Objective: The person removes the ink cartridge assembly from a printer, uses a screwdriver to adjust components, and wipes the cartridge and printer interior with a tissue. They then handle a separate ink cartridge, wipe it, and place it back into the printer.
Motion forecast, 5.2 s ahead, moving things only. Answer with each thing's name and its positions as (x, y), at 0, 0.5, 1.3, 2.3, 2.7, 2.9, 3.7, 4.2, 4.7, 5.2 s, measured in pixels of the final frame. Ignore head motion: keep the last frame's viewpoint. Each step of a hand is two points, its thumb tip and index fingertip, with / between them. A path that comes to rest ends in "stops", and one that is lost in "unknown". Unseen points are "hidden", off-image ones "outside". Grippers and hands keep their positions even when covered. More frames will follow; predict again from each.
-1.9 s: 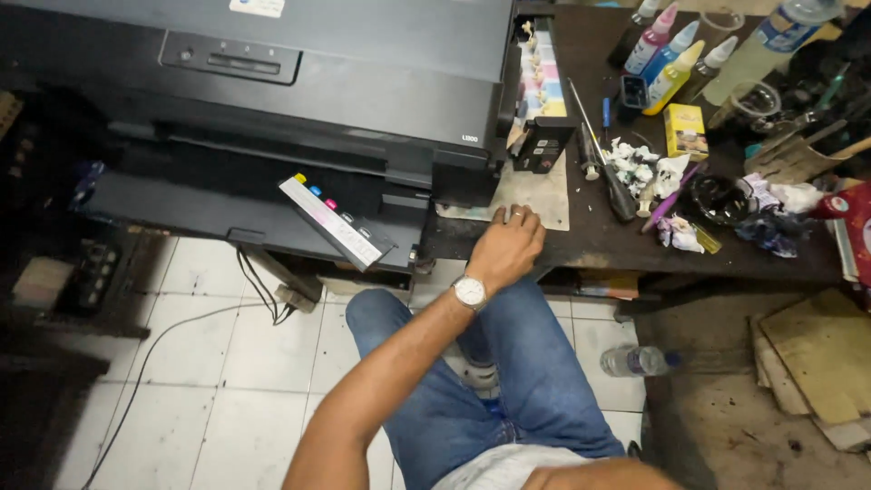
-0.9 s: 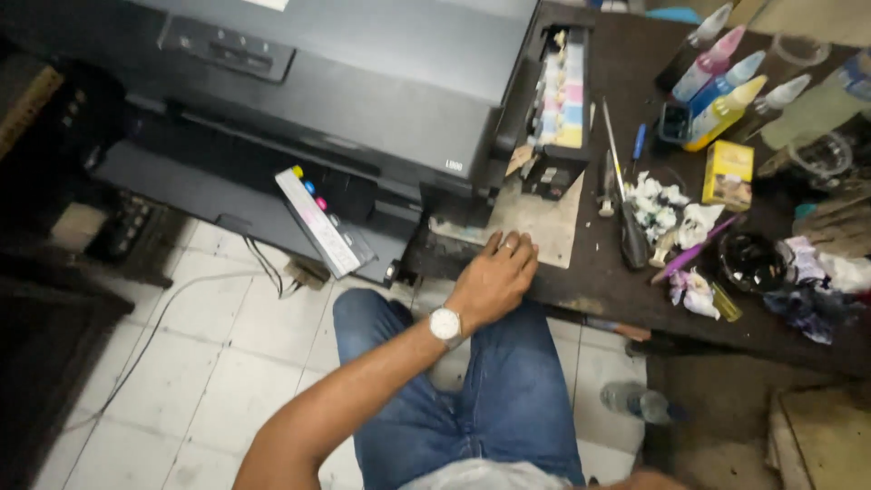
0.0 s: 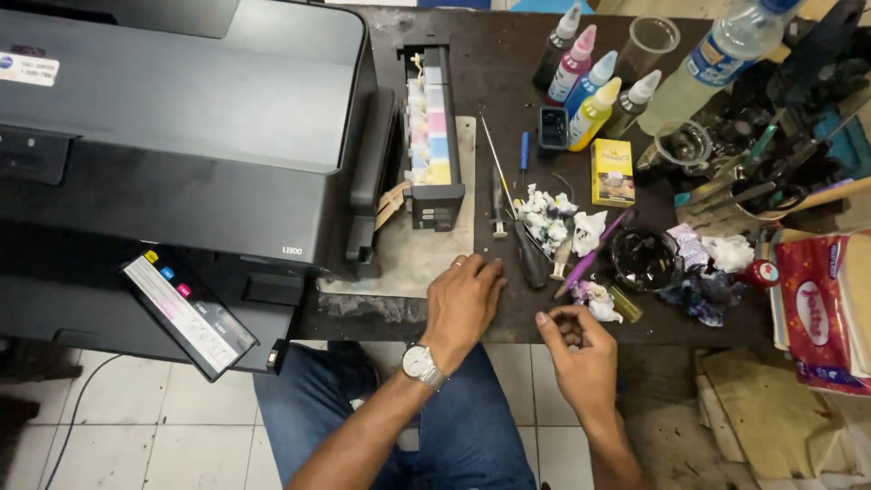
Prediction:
long screwdriver with black handle: (513, 210) (513, 210) (489, 218) (480, 213) stops
small silver screw: hidden hidden hidden hidden hidden (461, 256) (476, 253) (474, 250) (477, 253) (436, 253)
left hand: (500, 278)/(498, 267) (479, 290)/(488, 279) (468, 259)/(471, 256) (464, 265)/(465, 265) (460, 264)/(462, 256) (456, 263)/(461, 251) (468, 256)/(464, 228) (467, 252)/(474, 245) (469, 258)/(472, 253) (427, 252)/(436, 254)
right hand: (543, 317)/(546, 325) (532, 305)/(536, 305) (490, 281)/(496, 249) (508, 201)/(518, 193) (512, 195)/(511, 189) (509, 202)/(505, 198) (500, 236)/(492, 242) (497, 244)/(490, 251) (479, 252)/(477, 261) (476, 277)/(506, 244)

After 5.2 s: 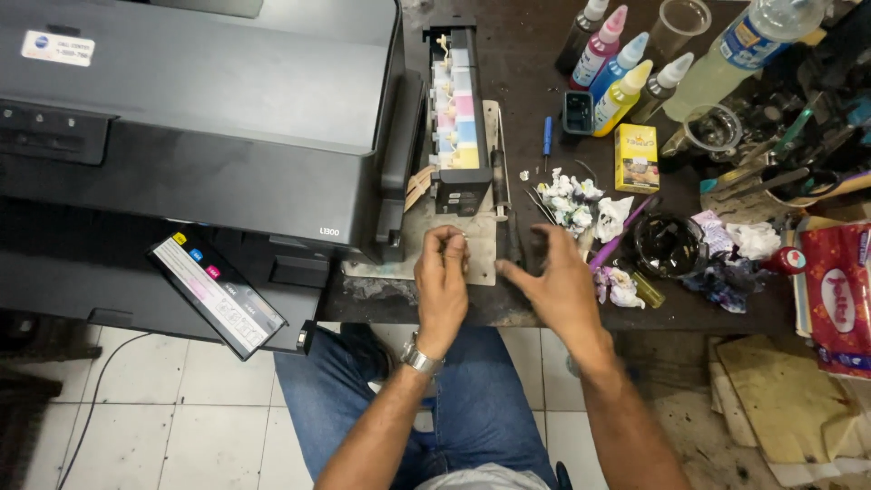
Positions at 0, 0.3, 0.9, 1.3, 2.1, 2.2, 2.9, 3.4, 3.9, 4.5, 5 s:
long screwdriver with black handle: (509, 200) (543, 185) (518, 196) (517, 193) (517, 193) (517, 193) (530, 195) (543, 191) (649, 250) (591, 284) (582, 278)
small silver screw: (463, 237) (458, 235) (471, 235) (491, 243) (498, 244) (497, 245) (474, 256) (458, 263) (449, 262) (461, 242) (450, 238)
left hand: (455, 236)/(463, 239) (448, 234)/(459, 239) (466, 238)/(470, 237) (487, 250)/(488, 243) (490, 251)/(498, 240) (493, 254)/(497, 244) (443, 248)/(456, 270) (462, 269)/(451, 259) (450, 268)/(449, 261) (461, 248)/(458, 242) (451, 244)/(455, 237)
right hand: (501, 262)/(531, 229) (561, 241)/(571, 225) (536, 251)/(550, 226) (496, 251)/(493, 239) (498, 244)/(503, 232) (498, 246)/(504, 234) (506, 261)/(506, 245) (554, 247)/(563, 222) (756, 317)/(762, 306) (694, 309)/(694, 298) (652, 298)/(681, 291)

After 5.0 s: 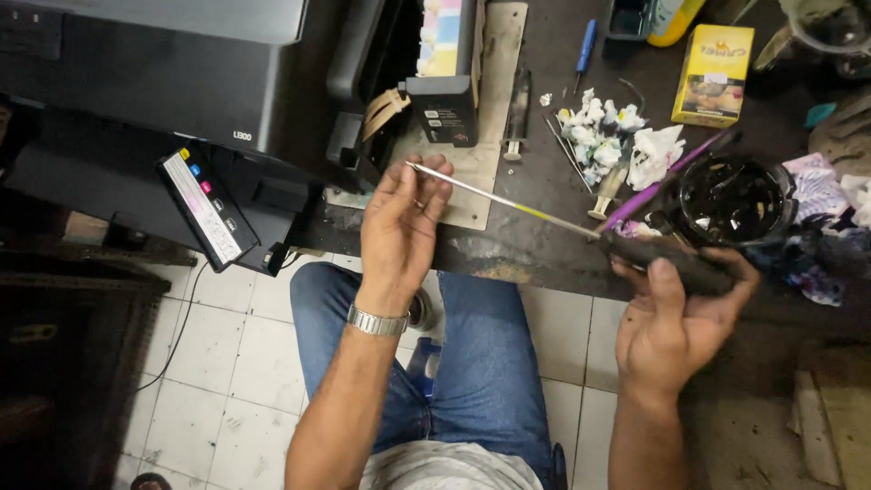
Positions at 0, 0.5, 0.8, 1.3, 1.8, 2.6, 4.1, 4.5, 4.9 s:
long screwdriver with black handle: (574, 229) (559, 197) (532, 187) (522, 168) (516, 155) (517, 152) (521, 133) stops
small silver screw: (410, 165) (402, 131) (377, 134) (384, 113) (383, 107) (382, 106) hidden hidden hidden
left hand: (410, 171)/(418, 163) (357, 203)/(329, 193) (384, 177)/(264, 176) (397, 136)/(261, 162) (401, 123)/(263, 162) (403, 123)/(267, 164) (356, 128)/(227, 139) (356, 134)/(240, 127) (335, 105)/(350, 9)
right hand: (665, 264)/(713, 259) (646, 229)/(685, 225) (618, 213)/(652, 210) (602, 193)/(634, 191) (592, 177)/(623, 171) (592, 175)/(623, 168) (623, 126)/(610, 141) (609, 121)/(612, 112) (595, 118)/(600, 130)

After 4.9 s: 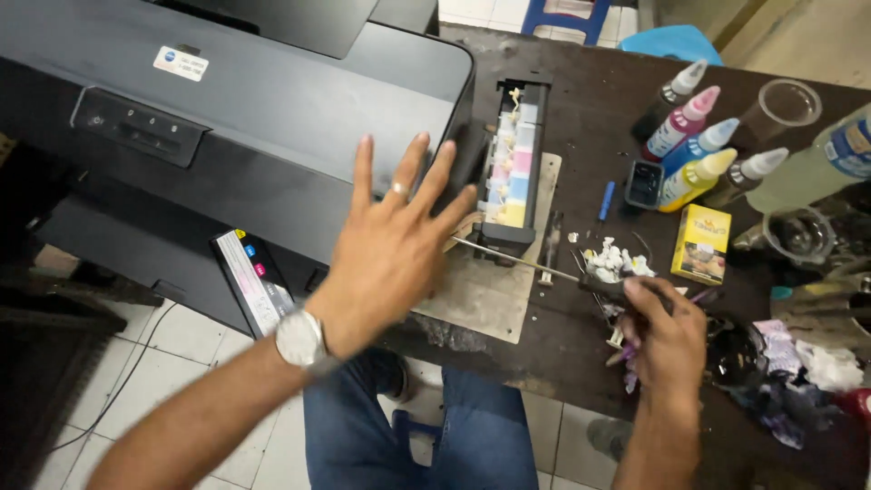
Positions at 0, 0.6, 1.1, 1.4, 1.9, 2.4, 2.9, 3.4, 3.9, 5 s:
long screwdriver with black handle: (565, 275) (569, 274) (564, 273) (571, 276) (670, 368) (650, 366) (657, 386) (685, 354) (708, 328) (610, 237)
ink tank assembly with colored chambers: (513, 169) (513, 169) (513, 169) (513, 169) (513, 169) (513, 169) (513, 169) (513, 169) (518, 170) (525, 224)
small silver screw: (535, 320) (535, 320) (524, 317) (517, 316) (502, 312) (501, 306) (506, 306) (559, 254) (584, 199) (506, 181)
left hand: (440, 250)/(474, 190) (428, 242)/(479, 207) (537, 329)/(540, 317) (541, 319)/(541, 317) (505, 299)/(508, 295) (496, 306)/(501, 304) (503, 306)/(507, 300) (516, 300)/(487, 268) (537, 247)/(493, 200) (526, 323)/(562, 281)
right hand: (632, 281)/(632, 287) (632, 288)/(633, 286) (621, 284)/(626, 279) (632, 296)/(655, 284) (778, 405)/(830, 406) (743, 408)/(785, 409) (726, 435)/(794, 449) (769, 424)/(814, 435) (787, 404)/(833, 422) (676, 258)/(708, 267)

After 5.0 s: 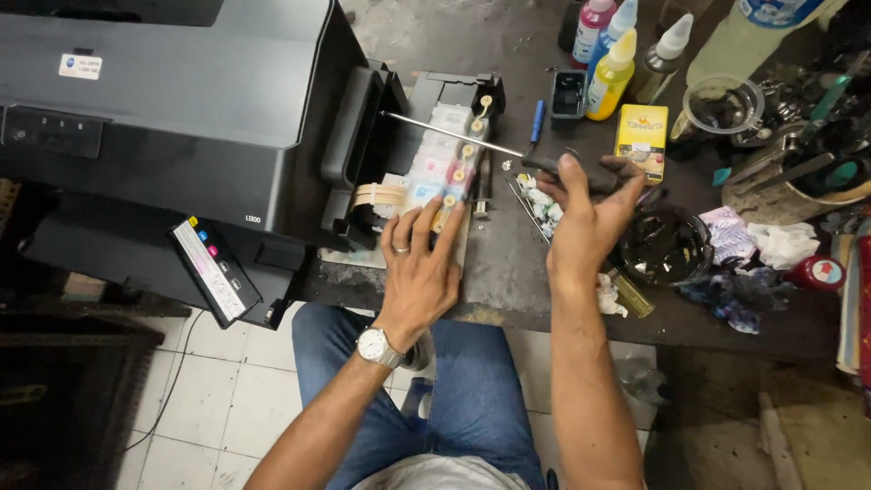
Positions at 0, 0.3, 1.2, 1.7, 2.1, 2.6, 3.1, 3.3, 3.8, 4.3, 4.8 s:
long screwdriver with black handle: (504, 150) (510, 135) (498, 135) (495, 133) (498, 130) (514, 116) (528, 116) (523, 110) (523, 115) (531, 118) (560, 186)
small silver screw: (384, 113) (397, 98) (404, 105) (408, 106) (405, 109) hidden hidden hidden hidden hidden hidden
left hand: (448, 256)/(464, 204) (446, 246)/(454, 215) (402, 221)/(412, 208) (360, 174)/(368, 160) (340, 155)/(334, 140) (318, 167)/(301, 159) (302, 175)/(287, 170) (306, 174)/(291, 169) (300, 169)/(286, 168) (309, 174)/(295, 163) (306, 176)/(293, 170)
right hand: (569, 156)/(608, 160) (577, 138)/(610, 142) (562, 136)/(589, 139) (559, 138)/(583, 139) (575, 116)/(571, 129) (586, 117)/(584, 114) (574, 110)/(585, 129) (557, 121)/(568, 120) (555, 122)/(574, 123) (554, 128)/(571, 122) (575, 259)/(593, 249)

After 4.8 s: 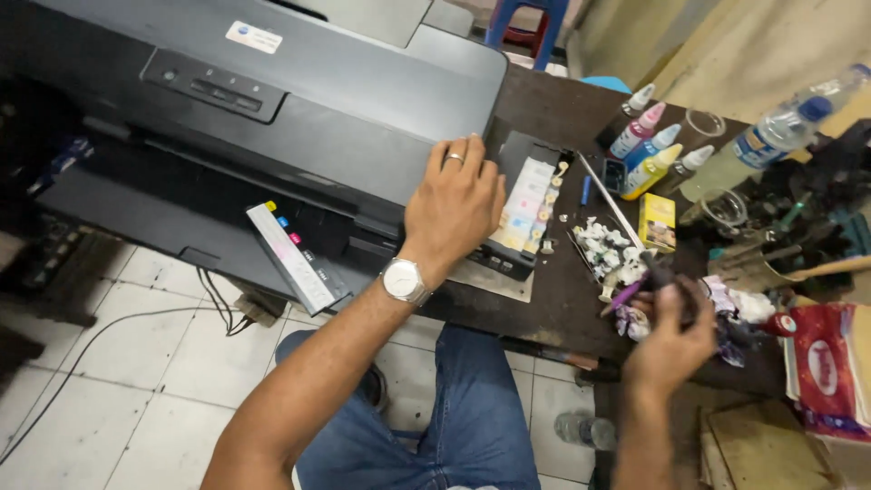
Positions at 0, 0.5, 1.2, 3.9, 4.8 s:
long screwdriver with black handle: (630, 234) (576, 247) stops
ink tank assembly with colored chambers: (527, 204) (527, 204) (527, 203) (515, 221) (523, 203)
left hand: (501, 179)/(482, 172) (530, 279)/(541, 260) (390, 331)/(392, 318) (229, 348)/(210, 343) (534, 263)/(513, 228)
right hand: (661, 285)/(675, 279) (570, 288)/(572, 269) (512, 245)/(543, 255) (481, 293)/(515, 284) (644, 266)/(650, 246)

